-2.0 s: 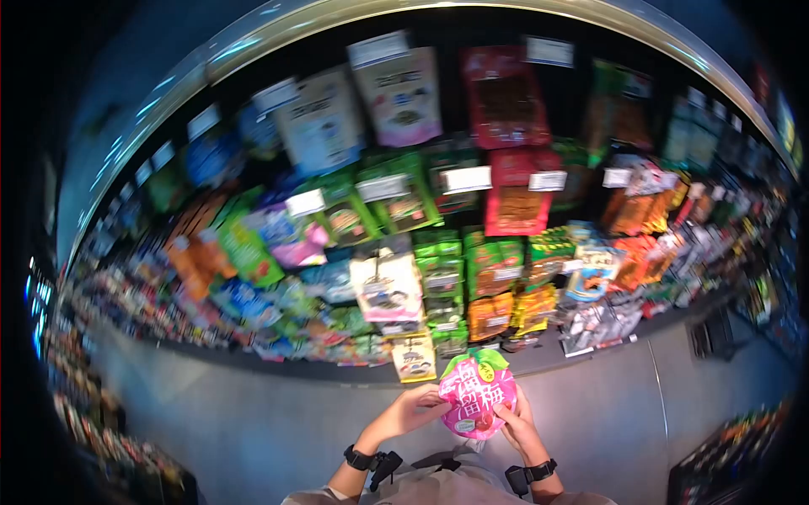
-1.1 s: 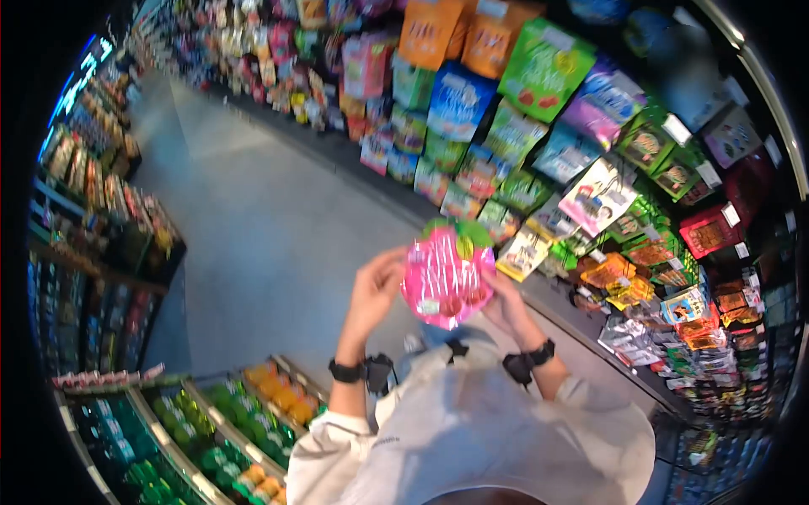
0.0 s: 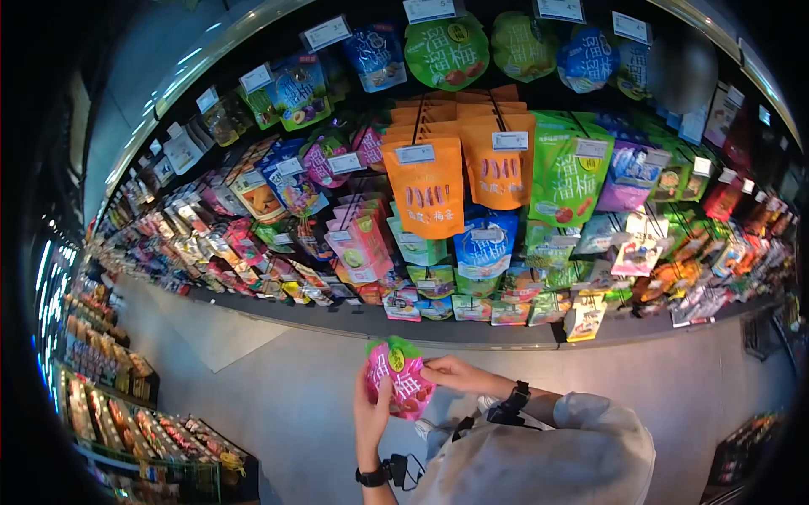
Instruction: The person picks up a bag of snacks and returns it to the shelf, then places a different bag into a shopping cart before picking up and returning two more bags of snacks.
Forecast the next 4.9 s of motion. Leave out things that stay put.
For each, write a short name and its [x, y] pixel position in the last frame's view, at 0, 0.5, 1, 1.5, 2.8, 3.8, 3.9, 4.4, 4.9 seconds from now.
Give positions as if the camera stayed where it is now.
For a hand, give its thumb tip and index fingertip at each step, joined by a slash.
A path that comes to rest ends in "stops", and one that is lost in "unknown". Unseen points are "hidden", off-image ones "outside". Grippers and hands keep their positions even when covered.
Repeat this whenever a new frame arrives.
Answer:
pink plum snack bag: [399, 377] [397, 373] [426, 366] [411, 368] [391, 281] [303, 181] [304, 181] [314, 183] [314, 172]
left hand: [387, 379]/[374, 361] outside outside outside [414, 294]/[374, 246] [325, 178]/[280, 163] [326, 181]/[281, 164] [335, 180]/[298, 166] [335, 171]/[301, 157]
right hand: [423, 373]/[411, 379] [425, 374]/[412, 379] [455, 376]/[442, 376] [441, 378]/[428, 378] [397, 311]/[399, 297] [420, 250]/[415, 256] stops

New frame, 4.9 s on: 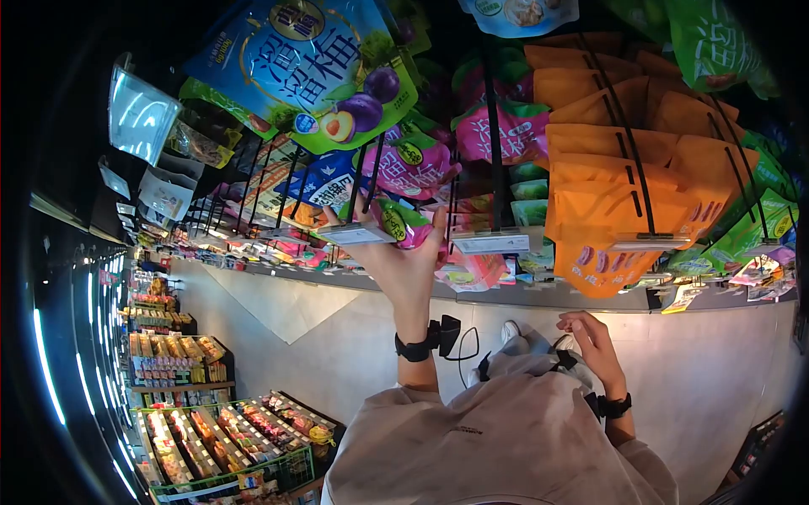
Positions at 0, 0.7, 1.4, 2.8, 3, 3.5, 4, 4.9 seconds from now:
pink plum snack bag: [402, 223] [407, 172] [423, 180] hidden hidden hidden hidden hidden
left hand: [443, 211]/[365, 193] [456, 163]/[350, 162] [469, 194]/[382, 186] unknown
right hand: [575, 322]/[564, 320] [567, 329]/[557, 327] [578, 368]/[569, 361] [726, 469]/[722, 460] unknown

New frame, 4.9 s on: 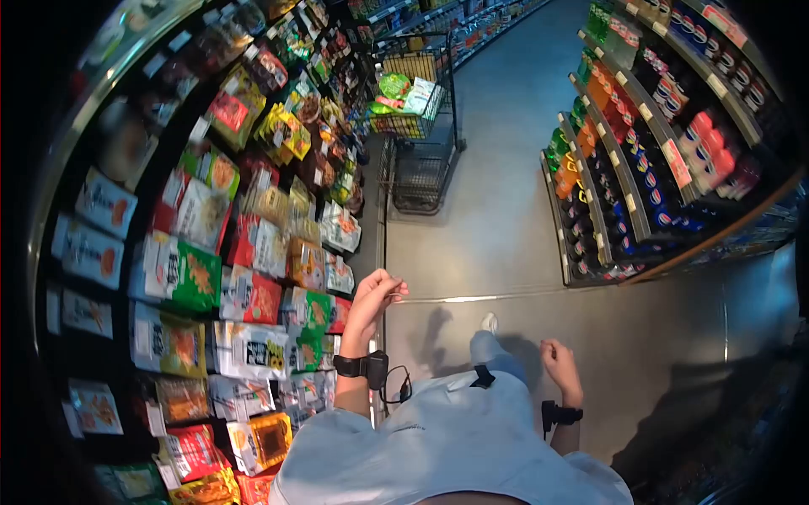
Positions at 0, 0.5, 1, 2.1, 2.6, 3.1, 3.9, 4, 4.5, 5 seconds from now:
clear snack bag with yellow trim: hidden hidden [387, 47] [404, 94] [386, 81] [426, 110] [471, 287] [461, 318] outside outside
left hand: [396, 277]/[391, 286] [386, 140]/[383, 145] [346, 86]/[347, 88] [409, 103]/[413, 100] [461, 114]/[464, 111] [507, 137]/[513, 139] [488, 290]/[482, 309] [472, 327]/[467, 353] outside outside
right hand: [543, 346]/[543, 345] [499, 168]/[497, 171] [439, 76]/[439, 79] [411, 97]/[409, 97] [386, 76]/[385, 74] [424, 97]/[421, 96] [462, 267]/[465, 270] [459, 296]/[463, 291] outside outside

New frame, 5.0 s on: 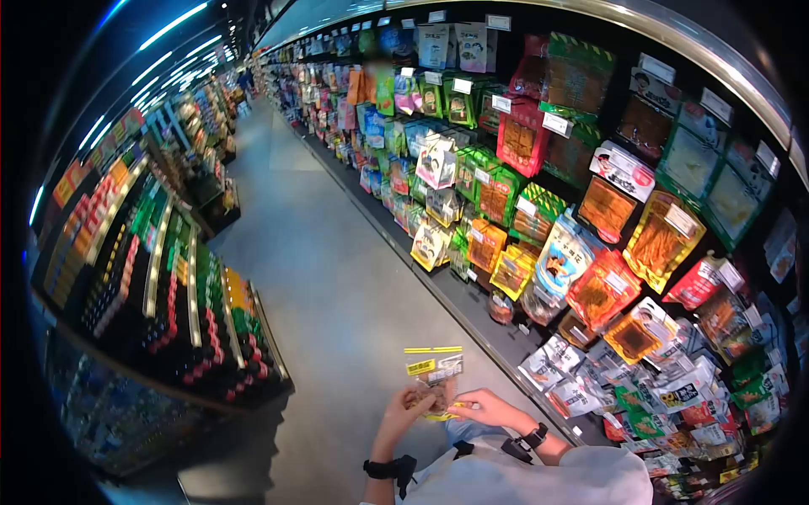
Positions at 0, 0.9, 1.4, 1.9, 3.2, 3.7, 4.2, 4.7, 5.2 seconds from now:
clear snack bag with yellow trim: [434, 383] [323, 205] [306, 179] [308, 139] [320, 53] [323, 49] [337, 46] stops
left hand: [431, 398]/[426, 389] [313, 201]/[310, 200] [298, 174]/[299, 173] [307, 131]/[304, 130] [319, 51]/[315, 46] [321, 47]/[316, 42] [328, 46]/[324, 41] [329, 51]/[322, 44] [320, 61]/[318, 60]
right hand: [453, 411]/[455, 413] [318, 213]/[328, 222] [301, 176]/[308, 181] [299, 137]/[304, 139] [332, 100]/[332, 104] [334, 99]/[335, 102] [330, 101]/[331, 103] [327, 103]/[327, 107] [320, 113]/[321, 116]

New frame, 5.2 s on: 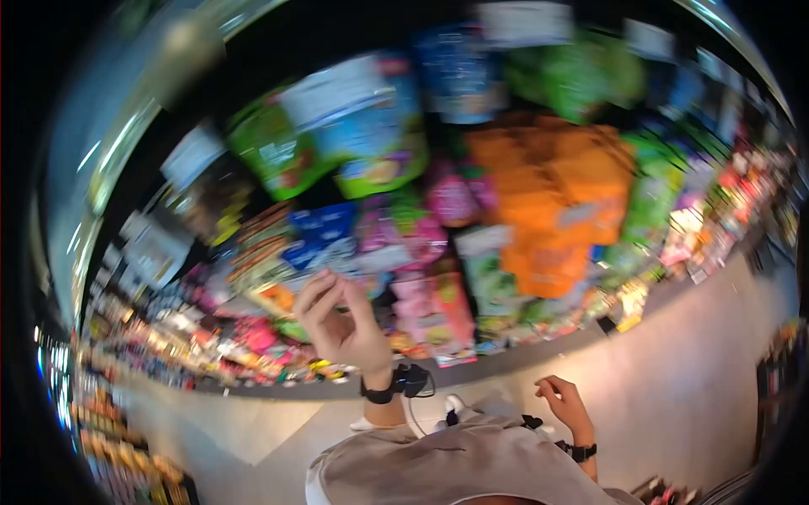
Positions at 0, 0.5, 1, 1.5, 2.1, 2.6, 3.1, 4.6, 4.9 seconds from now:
left hand: [349, 282]/[339, 285] [699, 311]/[704, 311] [739, 263]/[742, 261] [782, 295]/[783, 291] [791, 278]/[791, 273] [801, 249]/[800, 245] unknown
right hand: [542, 384]/[537, 386] [683, 409]/[675, 410] [745, 358]/[739, 362] [772, 356]/[768, 357] [795, 304]/[793, 305] [801, 285]/[798, 288] unknown

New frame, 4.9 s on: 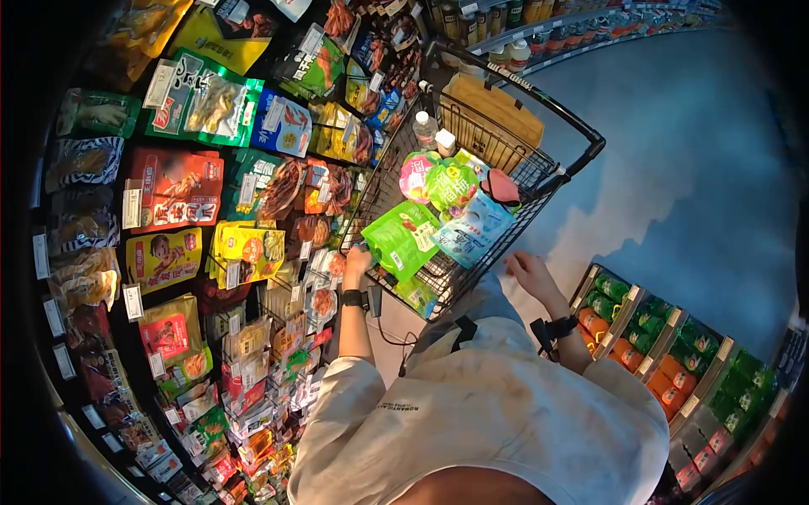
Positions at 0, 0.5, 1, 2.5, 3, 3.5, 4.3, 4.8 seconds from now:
blue plum snack bag: hidden [334, 313] [351, 409] outside outside outside outside outside
left hand: [365, 255]/[367, 254] [329, 340]/[332, 330] [342, 442]/[344, 438] outside outside outside outside outside
right hand: [509, 256]/[508, 264] [437, 294]/[441, 301] [370, 384]/[374, 386] outside outside outside outside outside

